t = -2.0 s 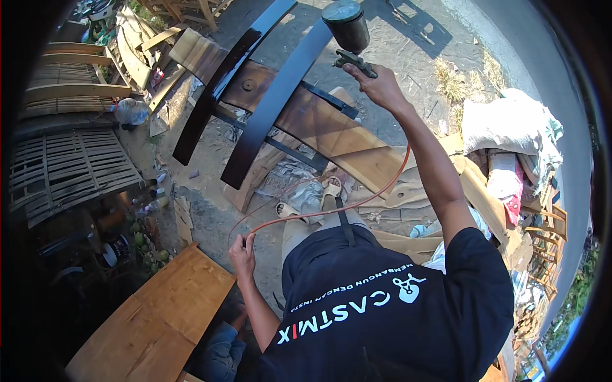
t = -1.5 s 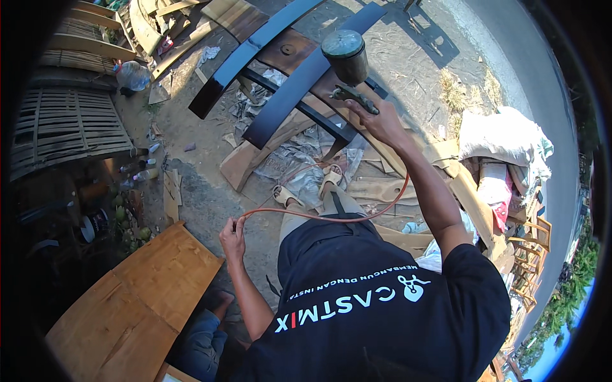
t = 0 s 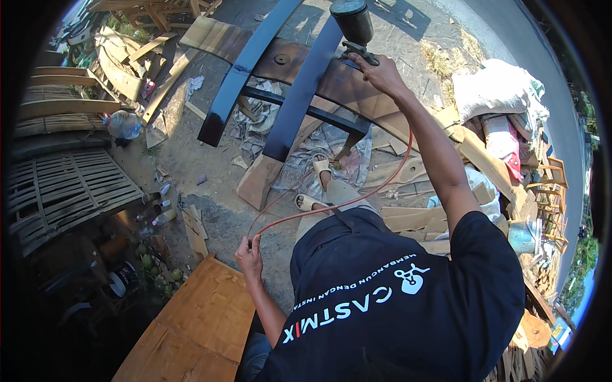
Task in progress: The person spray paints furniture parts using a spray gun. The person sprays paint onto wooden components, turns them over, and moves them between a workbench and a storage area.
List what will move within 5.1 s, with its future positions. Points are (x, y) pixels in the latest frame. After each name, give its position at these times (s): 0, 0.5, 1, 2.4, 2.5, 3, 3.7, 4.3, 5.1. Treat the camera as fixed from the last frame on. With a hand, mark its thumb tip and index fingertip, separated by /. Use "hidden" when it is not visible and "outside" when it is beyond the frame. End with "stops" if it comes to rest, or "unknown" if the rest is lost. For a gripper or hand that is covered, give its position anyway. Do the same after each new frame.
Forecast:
spray gun with dark paint cup: (357, 33) outside outside (294, 135) (302, 118) (344, 30) outside outside (314, 76)
red air hose: (352, 202) (369, 153) (370, 143) (317, 251) (315, 248) (333, 199) (361, 138) (356, 161) (325, 236)
left hand: (257, 235)/(254, 244) (277, 206)/(271, 217) (284, 200)/(277, 211) (232, 242)/(227, 252) (231, 240)/(226, 249) (232, 215)/(226, 227) (265, 185)/(254, 197) (255, 189)/(246, 202) (235, 232)/(229, 243)
right hand: (350, 58)/(364, 74) (367, 9)/(378, 26) outside/(378, 10) (301, 175)/(316, 175) (302, 157)/(317, 156) (336, 56)/(353, 71) outside/(373, 12) (353, 12)/(367, 31) (315, 112)/(328, 115)

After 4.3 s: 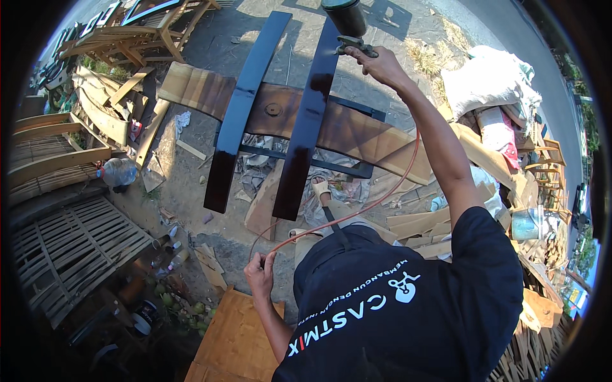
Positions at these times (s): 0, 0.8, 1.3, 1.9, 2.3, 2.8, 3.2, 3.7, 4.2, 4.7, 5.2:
spray gun with dark paint cup: (350, 24) (315, 145) (291, 214) (314, 200) (320, 203) (358, 99) (371, 23) (367, 1) outside (379, 32) (355, 166)
red air hose: (363, 210) (342, 278) (336, 297) (330, 297) (330, 294) (342, 260) (355, 211) (356, 189) (348, 174) (351, 219) (305, 287)
left hand: (272, 252)/(265, 264) (259, 286)/(254, 295) (257, 301)/(253, 309) (252, 299)/(247, 306) (250, 293)/(246, 300) (251, 277)/(248, 284) (265, 262)/(259, 271) (276, 251)/(268, 261) (274, 248)/(267, 259) (261, 252)/(255, 261) (223, 270)/(219, 273)
right hand: (346, 51)/(363, 67) (322, 186)/(333, 179) (305, 249)/(314, 234) (319, 240)/(330, 224) (324, 242)/(333, 228) (350, 140)/(360, 138) (359, 48)/(370, 67) (354, 20)/(367, 39) (350, 9)/(365, 25) (369, 58)/(379, 78) (342, 207)/(354, 209)

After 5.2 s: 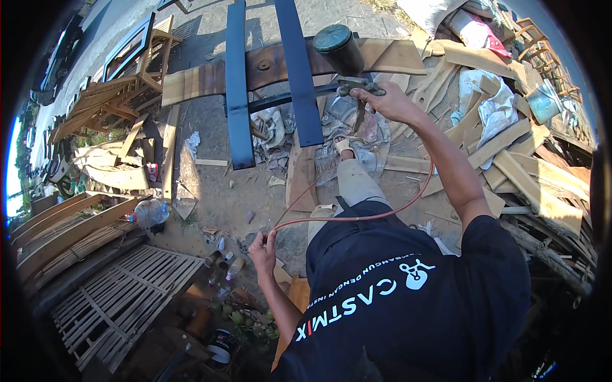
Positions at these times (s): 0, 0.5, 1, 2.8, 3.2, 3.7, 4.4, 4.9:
spray gun with dark paint cup: (345, 60) (338, 33) (343, 73) (319, 189) (285, 121) (270, 170) (271, 106) (267, 43)
red air hose: (363, 219) (347, 205) (317, 216) (227, 221) (200, 207) (171, 184) (170, 168) (171, 152)
left hand: (272, 232)/(270, 239) (262, 221)/(259, 227) (233, 212)/(231, 215) (174, 174)/(174, 183) (160, 156)/(158, 165) (152, 129)/(148, 135) (150, 120)/(148, 126) (152, 114)/(150, 121)
right hand: (353, 96)/(368, 104) (334, 59)/(349, 67) (332, 105)/(344, 108) (287, 196)/(296, 201) (254, 138)/(266, 150) (244, 161)/(253, 174) (244, 108)/(258, 121) (243, 56)/(254, 70)

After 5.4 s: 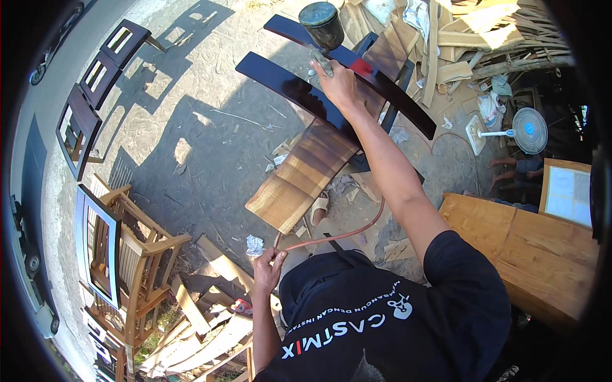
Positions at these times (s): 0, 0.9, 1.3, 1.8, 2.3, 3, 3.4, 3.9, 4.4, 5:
spray gun with dark paint cup: (324, 37) (326, 44) (393, 96) (423, 122) (410, 94) (462, 152) (462, 129) (459, 166) (474, 150) (505, 191)
red air hose: (337, 238) (327, 243) (327, 262) (326, 269) (330, 261) (360, 267) (371, 261) (369, 270) (380, 262) (395, 232)
left hand: (284, 251)/(279, 258) (271, 253)/(267, 260) (269, 251)/(263, 258) (272, 246)/(264, 254) (285, 248)/(276, 256) (322, 233)/(310, 240) (328, 237)/(316, 245) (329, 237)/(315, 244) (330, 246)/(314, 251) (371, 225)/(357, 230)
right hand: (313, 63)/(326, 70) (312, 69)/(328, 76) (373, 112)/(381, 121) (401, 135)/(404, 144) (391, 109)/(390, 118) (446, 161)/(441, 168) (446, 142)/(440, 149) (445, 177)/(440, 180) (461, 162)/(451, 167) (496, 205)/(491, 203)

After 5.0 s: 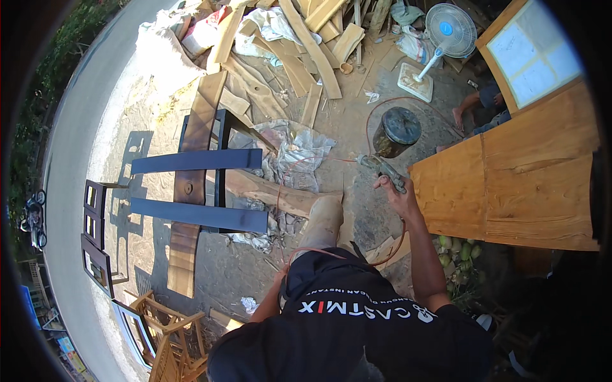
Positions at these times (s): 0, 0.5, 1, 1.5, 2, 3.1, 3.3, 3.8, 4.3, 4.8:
spray gun with dark paint cup: (388, 144) (372, 66) (318, 1) outside (156, 31) (105, 150) (111, 163) (114, 180) (111, 189) (115, 171)
red air hose: (330, 254) (363, 197) (321, 120) (304, 67) (253, 61) (169, 106) (161, 113) (144, 130) (130, 139) (127, 147)
left hand: (291, 263)/(288, 270) (311, 200)/(309, 213) (312, 154)/(321, 165) (321, 121)/(330, 126) (292, 92)/(303, 89) (200, 83)/(205, 76) (184, 89)/(188, 80) (161, 99)/(160, 93) (140, 104)/(139, 102) (138, 110)/(138, 109)
right hand: (379, 176)/(376, 177) (370, 88)/(368, 91) (325, 14)/(323, 21) outside/(239, 0) (166, 30)/(169, 38) (110, 135)/(115, 136) (112, 147)/(118, 150) (111, 163)/(119, 169) (108, 173)/(116, 179) (110, 161)/(116, 170)

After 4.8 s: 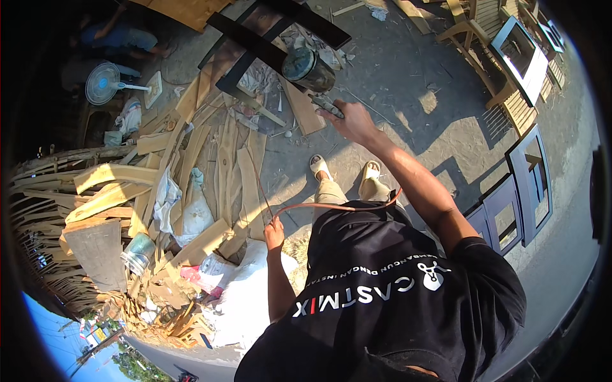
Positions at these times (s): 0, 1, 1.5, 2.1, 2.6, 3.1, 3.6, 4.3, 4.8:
spray gun with dark paint cup: (316, 78) (287, 58) (226, 30) (245, 42) (211, 26) (236, 25) (216, 6) outside (248, 2)
red air hose: (342, 207) (310, 210) (304, 183) (300, 192) (296, 146) (325, 165) (303, 133) (269, 117) (286, 148)
left hand: (276, 216)/(281, 226) (238, 181)/(242, 188) (239, 189)/(244, 196) (236, 175)/(240, 181) (234, 183)/(241, 191) (241, 166)/(246, 172) (232, 158)/(238, 165) (211, 146)/(215, 153) (217, 134)/(220, 143)
right hand: (320, 111)/(334, 110) (283, 92)/(307, 95) (225, 53)/(244, 46) (247, 70)/(270, 64) (212, 43)/(231, 35) (242, 45)/(258, 40) (219, 22)/(238, 19) (204, 11)/(225, 9) (247, 20)/(267, 24)

